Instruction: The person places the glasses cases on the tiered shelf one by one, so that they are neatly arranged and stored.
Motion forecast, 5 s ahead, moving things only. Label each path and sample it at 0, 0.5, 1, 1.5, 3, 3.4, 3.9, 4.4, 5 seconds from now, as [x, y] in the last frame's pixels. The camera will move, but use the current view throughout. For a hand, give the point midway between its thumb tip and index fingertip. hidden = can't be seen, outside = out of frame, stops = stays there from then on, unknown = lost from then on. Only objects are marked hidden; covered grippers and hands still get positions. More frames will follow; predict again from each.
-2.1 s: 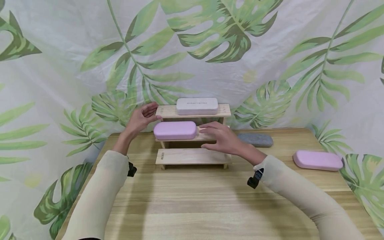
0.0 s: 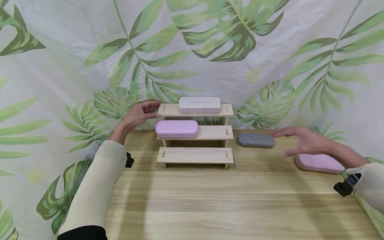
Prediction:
pink glasses case: [319, 163] [319, 163] [319, 163] [319, 163] [320, 161] [319, 161] [319, 162] [316, 160] [306, 155]
right hand: [268, 146] [283, 149] [296, 150] [302, 155] [309, 161] [307, 161] [306, 162] [305, 159] [294, 155]

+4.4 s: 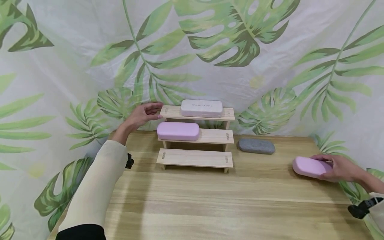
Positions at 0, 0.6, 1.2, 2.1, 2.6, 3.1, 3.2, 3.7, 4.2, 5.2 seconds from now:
pink glasses case: [316, 168] [306, 163] [295, 158] [278, 149] [267, 144] [257, 140] [255, 140] [246, 136] [236, 133] [226, 133]
right hand: [304, 167] [294, 162] [284, 158] [267, 149] [257, 144] [248, 140] [246, 139] [237, 135] [227, 133] [217, 134]

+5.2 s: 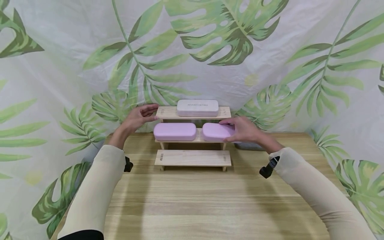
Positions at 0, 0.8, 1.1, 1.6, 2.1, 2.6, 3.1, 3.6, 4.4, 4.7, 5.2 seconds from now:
pink glasses case: [223, 132] [218, 132] [217, 133] stops
right hand: [214, 133] [210, 133] [208, 133] [206, 133] [205, 133] [205, 132] [213, 132] [225, 131] [238, 133] [240, 135] [243, 137]

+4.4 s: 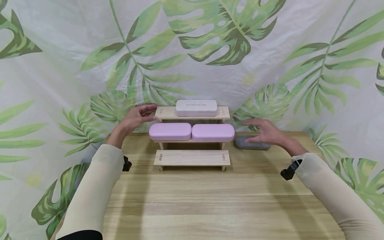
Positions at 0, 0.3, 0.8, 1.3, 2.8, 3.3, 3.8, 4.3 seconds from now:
right hand: [237, 133] [238, 134] [242, 136] [241, 140] [240, 142] [241, 142] [243, 144] [245, 145]

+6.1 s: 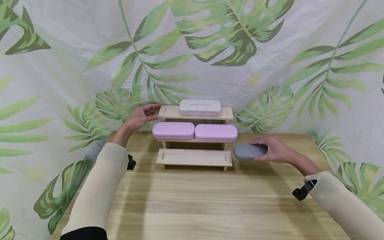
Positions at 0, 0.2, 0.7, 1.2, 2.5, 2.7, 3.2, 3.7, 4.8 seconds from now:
gray felt glasses case: [253, 151] [252, 152] [247, 154] [241, 155] [218, 157] [214, 157] [207, 157] [202, 158] hidden
right hand: [242, 152] [241, 153] [237, 153] [231, 155] [209, 157] [206, 158] [199, 158] [194, 157] unknown

